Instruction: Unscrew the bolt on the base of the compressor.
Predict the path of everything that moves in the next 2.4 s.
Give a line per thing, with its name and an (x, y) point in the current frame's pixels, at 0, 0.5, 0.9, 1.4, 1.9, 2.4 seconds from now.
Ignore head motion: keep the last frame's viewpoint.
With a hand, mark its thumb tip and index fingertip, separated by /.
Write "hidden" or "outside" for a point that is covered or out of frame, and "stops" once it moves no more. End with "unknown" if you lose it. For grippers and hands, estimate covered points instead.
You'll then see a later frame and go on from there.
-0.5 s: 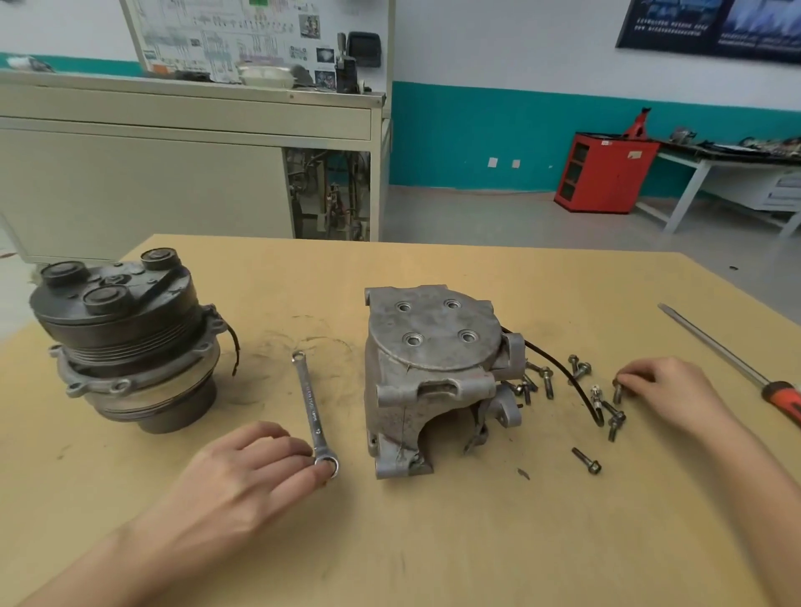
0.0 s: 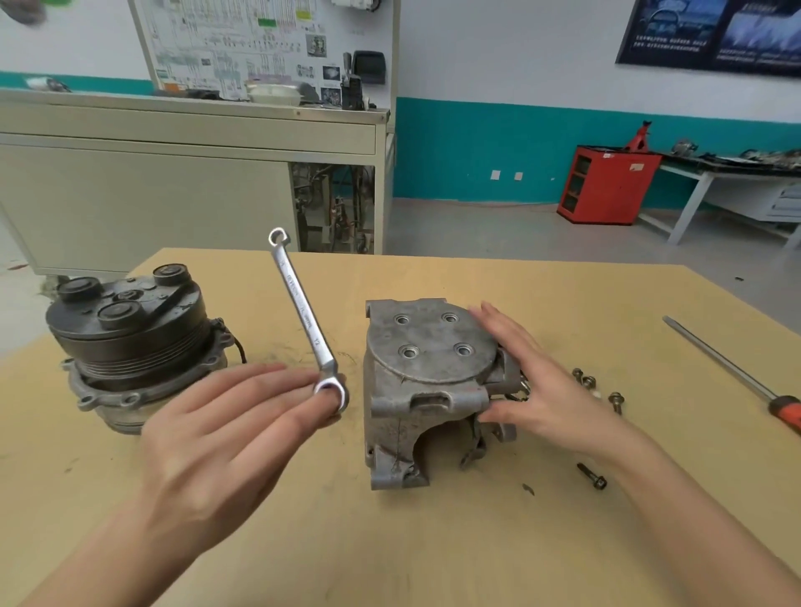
silver ring wrench: (348, 381) (391, 320) (700, 358) (620, 423) (594, 413) (573, 405)
gray metal compressor housing: (432, 386) (360, 354) stops
black cable with white connector: (487, 373) (487, 373) (487, 373) (536, 347) (526, 372) (479, 388)
right hand: (456, 409)/(466, 306) (442, 281)/(432, 263) (685, 307)/(672, 323) (603, 385)/(585, 403) (525, 381)/(513, 381) (574, 370)/(555, 364)

